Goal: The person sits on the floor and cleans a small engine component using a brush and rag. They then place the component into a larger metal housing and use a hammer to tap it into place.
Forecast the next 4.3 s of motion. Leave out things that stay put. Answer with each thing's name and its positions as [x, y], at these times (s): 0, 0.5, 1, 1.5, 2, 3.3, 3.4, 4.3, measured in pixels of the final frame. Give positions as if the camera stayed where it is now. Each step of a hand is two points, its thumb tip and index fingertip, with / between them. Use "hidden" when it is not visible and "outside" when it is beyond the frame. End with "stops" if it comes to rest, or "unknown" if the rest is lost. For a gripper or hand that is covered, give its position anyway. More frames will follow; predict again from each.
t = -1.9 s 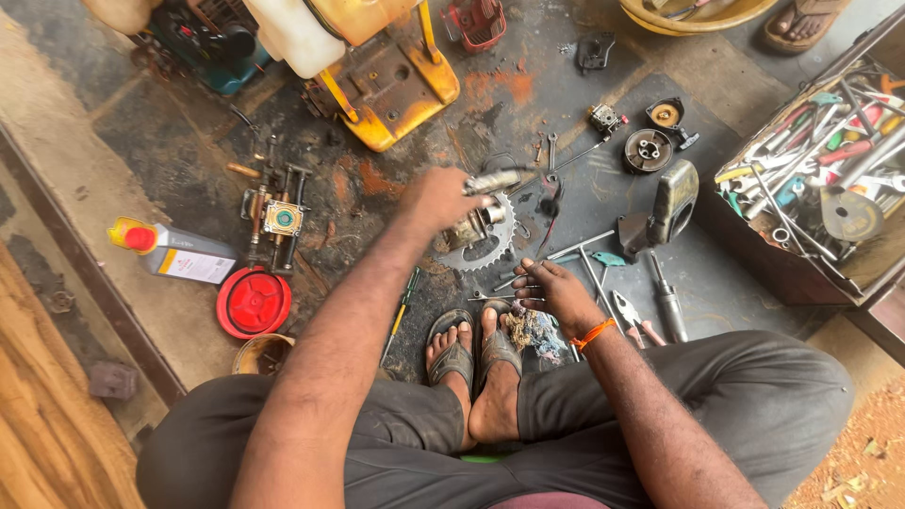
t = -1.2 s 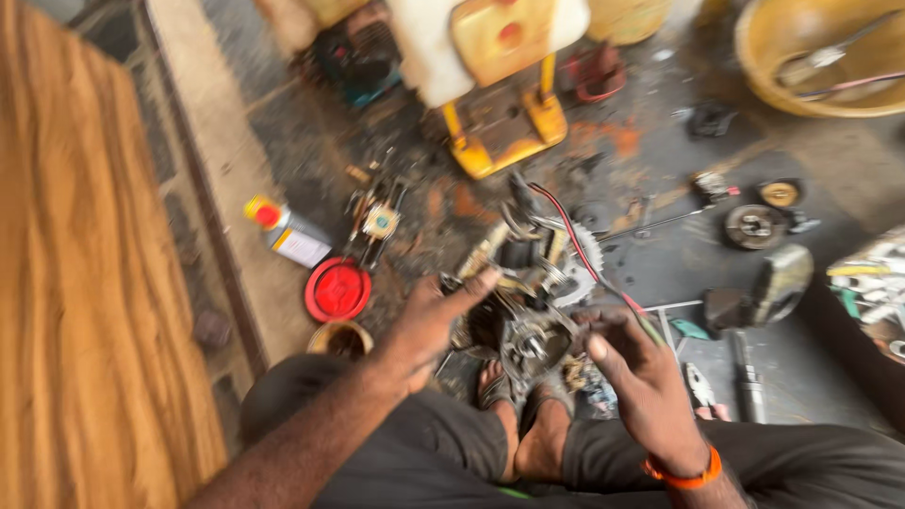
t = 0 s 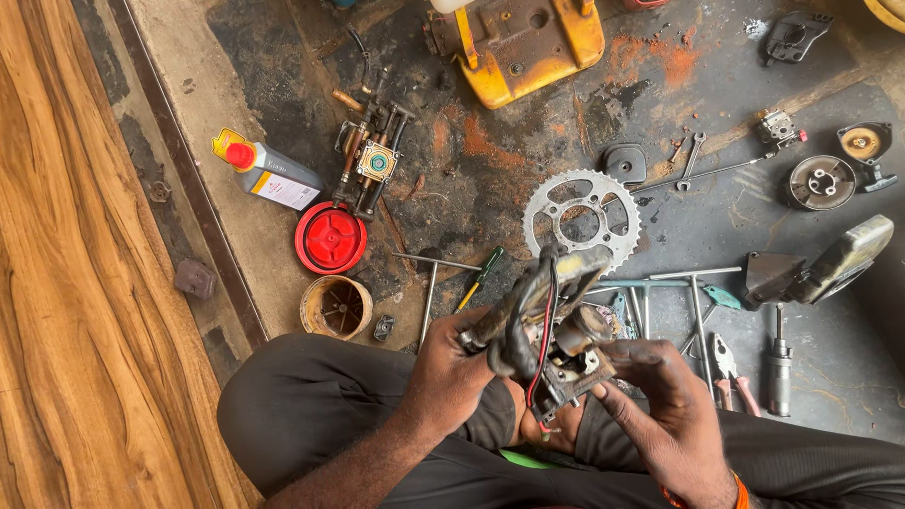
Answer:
small engine crankcase with piston and ignition wires: [554, 332] [559, 365] [551, 362] [530, 315] [534, 318] [532, 316] [531, 315] [546, 349]
left hand: [522, 347]/[529, 342] [514, 381]/[537, 350] [520, 367]/[532, 343] [498, 310]/[507, 304] [506, 324]/[515, 317] [506, 330]/[512, 317] [509, 328]/[518, 323] [519, 362]/[529, 338]
right hand: [604, 396]/[611, 354] [614, 410]/[622, 364] [614, 414]/[624, 369] [579, 395]/[602, 361] [566, 375]/[577, 368] [567, 363]/[578, 357] [567, 365]/[584, 360] [592, 402]/[584, 391]

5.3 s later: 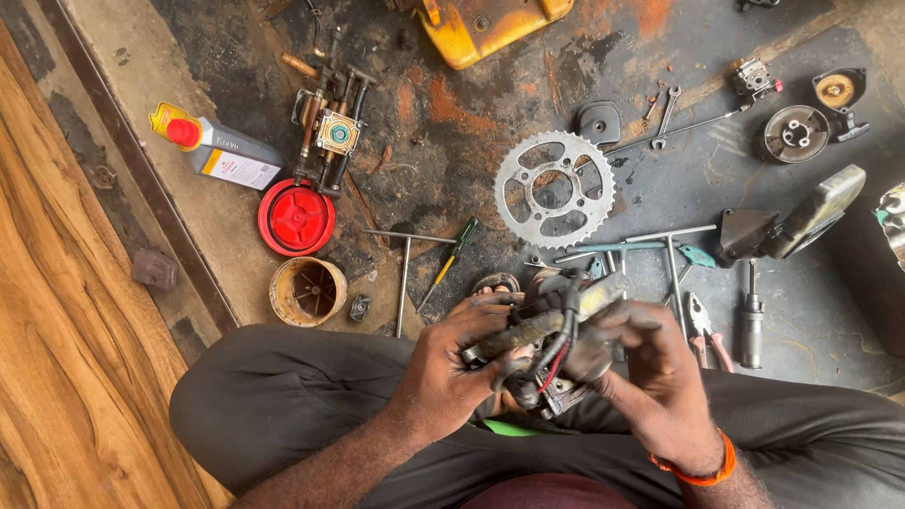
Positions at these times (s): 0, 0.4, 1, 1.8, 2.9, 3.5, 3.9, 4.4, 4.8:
small engine crankcase with piston and ignition wires: [552, 344] [551, 346] [555, 356] [559, 363] [562, 363] [563, 358] [555, 351] [546, 334] [547, 331]
left hand: [529, 360]/[532, 330] [526, 362]/[531, 336] [530, 372]/[530, 333] [532, 379]/[533, 338] [539, 379]/[540, 333] [540, 376]/[547, 339] [532, 366]/[538, 331] [518, 341]/[523, 333] [514, 330]/[522, 333]
right hand: [592, 378]/[608, 319] [591, 380]/[611, 317] [600, 389]/[615, 335] [601, 396]/[626, 351] [603, 387]/[627, 357] [598, 379]/[620, 353] [590, 372]/[605, 344] [577, 352]/[597, 325] [574, 349]/[591, 317]

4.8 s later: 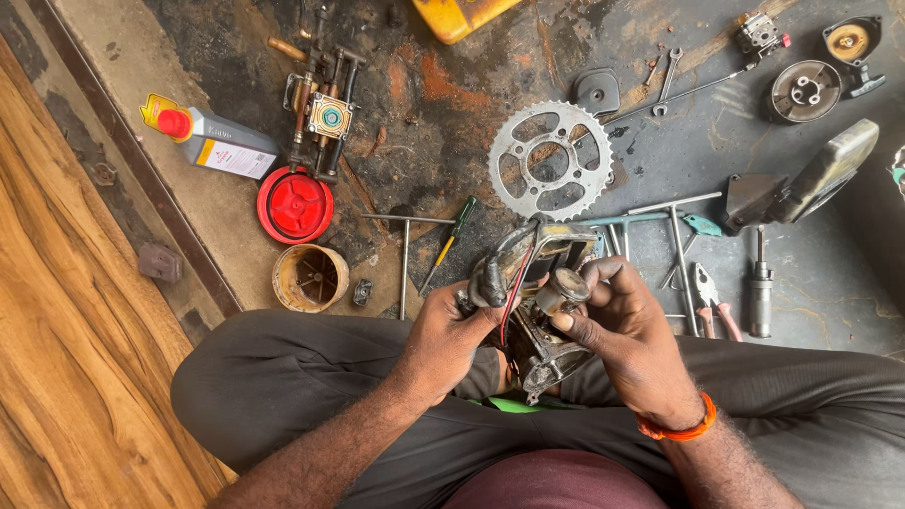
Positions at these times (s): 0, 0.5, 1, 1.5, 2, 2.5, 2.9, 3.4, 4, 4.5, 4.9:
small engine crankcase with piston and ignition wires: [537, 304] [539, 303] [538, 301] [537, 301] [517, 285] [561, 170] [545, 108] [606, 145] [559, 152] stops
left hand: [505, 304]/[513, 308] [508, 303]/[515, 310] [508, 309]/[514, 297] [507, 308]/[514, 316] [492, 280]/[505, 281] [541, 165]/[514, 199] [537, 130]/[525, 120] [561, 163]/[582, 135] [622, 264]/[603, 192] [626, 236]/[651, 249] [580, 233]/[596, 262]
right hand: [563, 320]/[580, 288] [567, 318]/[586, 286] [569, 321]/[588, 290] [565, 318]/[588, 289] [567, 296]/[572, 258] [619, 220]/[599, 217] [617, 215]/[601, 217] [643, 215]/[642, 222] [575, 286]/[580, 263] [621, 293]/[633, 248] [605, 300]/[629, 271]

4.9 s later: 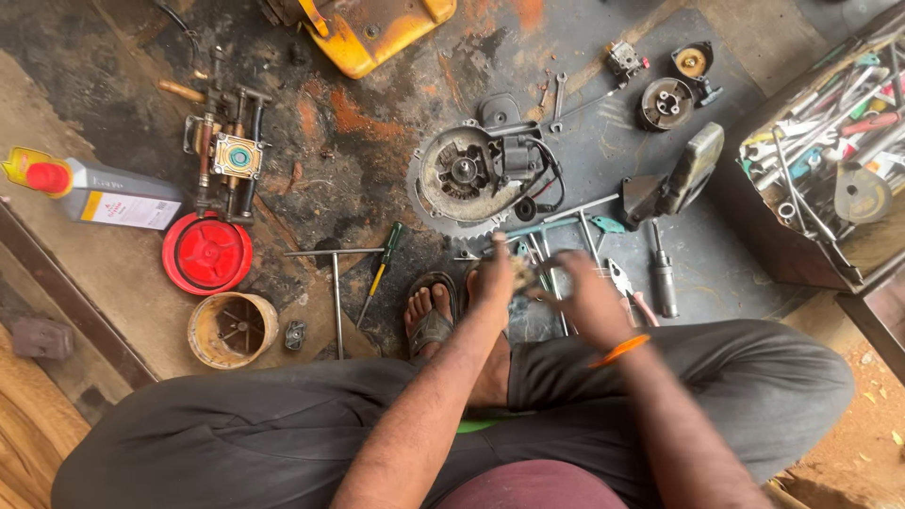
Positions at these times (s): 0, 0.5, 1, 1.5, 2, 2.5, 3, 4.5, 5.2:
small engine crankcase with piston and ignition wires: [478, 170] [478, 170] [478, 170] [478, 170] [478, 170] [498, 165] [493, 173] [483, 172] [481, 161]
dirty multicolored rag: [522, 276] [544, 278] [538, 293] [533, 309] stops
short T-wrench with teal handle: hidden [577, 308] [558, 294] [568, 279] [585, 254] [636, 174] [522, 146] [461, 138] [456, 134]
left hand: [496, 246]/[513, 271] [549, 282]/[529, 250] [561, 297]/[534, 281] [521, 261]/[511, 274] [471, 178]/[409, 93] [514, 237]/[471, 118] [526, 240]/[460, 130] [489, 221]/[483, 128] [497, 214]/[466, 132]
right hand: [532, 296]/[546, 268] [597, 284]/[610, 275] [569, 300]/[596, 290] [560, 295]/[575, 294] [588, 257]/[583, 251] [626, 183]/[623, 195] [525, 154]/[551, 156] [477, 147]/[506, 162] [449, 144]/[484, 132]

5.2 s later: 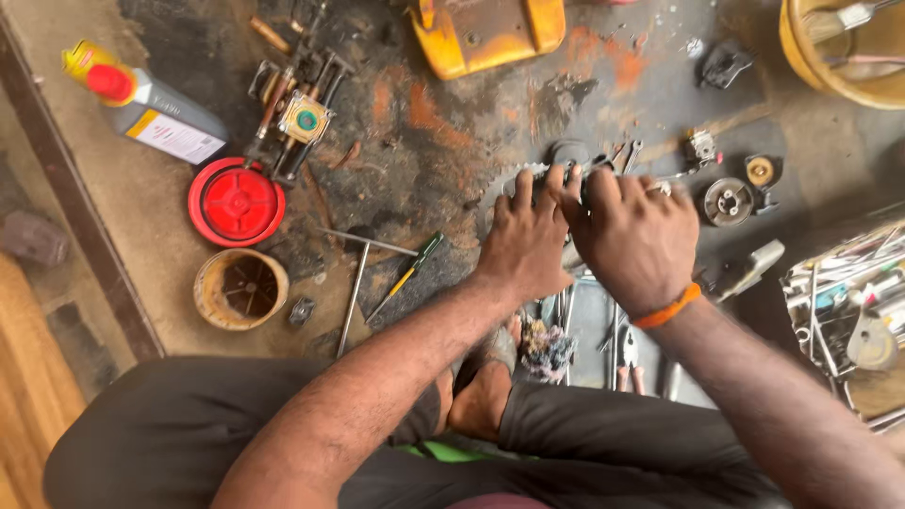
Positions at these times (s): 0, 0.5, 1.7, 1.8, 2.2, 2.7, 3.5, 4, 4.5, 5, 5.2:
small engine crankcase with piston and ignition wires: [573, 212] [567, 212] [584, 234] [592, 237] [595, 232] [595, 232] [586, 230] [589, 208] [571, 218] [587, 227] [586, 227]
short T-wrench with teal handle: [587, 191] hidden [620, 241] [619, 220] [628, 224] [625, 211] [595, 223] [582, 183] [571, 190] [585, 192] [597, 204]
left hand: [565, 264]/[561, 177] [538, 257]/[557, 178] [572, 305]/[599, 197] [578, 307]/[598, 194] [603, 254]/[609, 224] [594, 236]/[601, 216] [584, 236]/[579, 218] [586, 214]/[565, 183] [571, 217]/[549, 197] [581, 231]/[569, 205] [575, 226]/[579, 208]
right hand: [561, 192]/[602, 193] [575, 159]/[602, 180] [596, 259]/[623, 230] [617, 257]/[617, 225] [645, 232]/[640, 209] [685, 255]/[677, 242] [636, 232]/[626, 204] [652, 247]/[657, 232] [646, 249]/[644, 235] [659, 255]/[652, 241] [671, 257]/[664, 241]

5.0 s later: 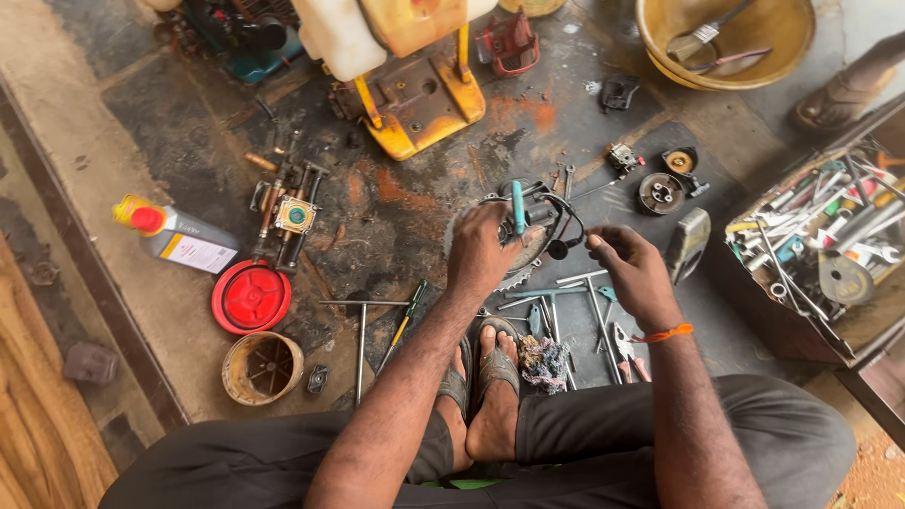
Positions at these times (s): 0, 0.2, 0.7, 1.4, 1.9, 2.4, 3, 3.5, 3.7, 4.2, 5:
small engine crankcase with piston and ignition wires: [526, 233] [525, 233] [516, 231] [523, 233] [521, 236] [519, 235] [503, 240] [509, 242] [508, 242] [502, 247] [500, 235]
left hand: [524, 239]/[509, 221] [517, 237]/[517, 221] [526, 236]/[516, 228] [529, 235]/[514, 223] [536, 229]/[515, 217] [538, 238]/[516, 214] [524, 292]/[476, 195] [527, 291]/[470, 208] [526, 293]/[470, 209] [531, 291]/[467, 210] [486, 233]/[488, 235]
right hand: [593, 242]/[589, 235] [604, 243]/[600, 234] [582, 230]/[587, 214] [581, 226]/[581, 208] [580, 240]/[578, 227] [587, 242]/[585, 228] [506, 220]/[522, 209] [514, 224]/[526, 214] [513, 220]/[524, 211] [498, 236]/[491, 198] [464, 242]/[478, 228]

